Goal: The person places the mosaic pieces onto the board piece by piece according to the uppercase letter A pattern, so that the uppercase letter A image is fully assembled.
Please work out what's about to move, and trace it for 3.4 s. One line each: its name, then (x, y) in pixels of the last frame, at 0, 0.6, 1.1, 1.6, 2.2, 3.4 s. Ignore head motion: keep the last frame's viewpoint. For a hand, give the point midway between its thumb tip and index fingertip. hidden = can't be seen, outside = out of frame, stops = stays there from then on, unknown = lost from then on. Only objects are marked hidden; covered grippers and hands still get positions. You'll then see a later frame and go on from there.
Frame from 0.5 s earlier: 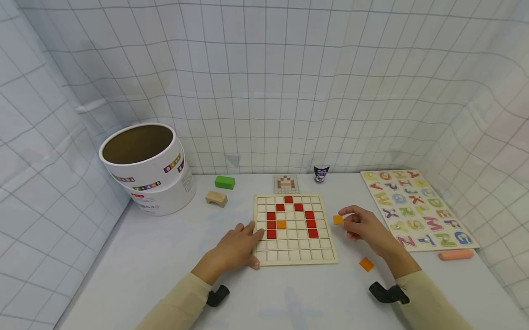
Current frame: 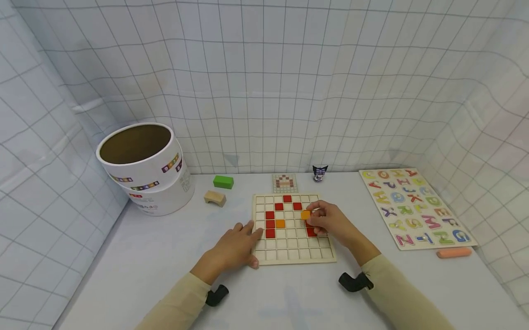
orange square mosaic tile: (306, 214) (291, 223) stops
orange square mosaic tile: (365, 263) (365, 263) (365, 263) (365, 263) (369, 259) (303, 222)
right hand: (298, 215) (290, 219) (354, 244) (356, 264) (357, 261) (296, 222)

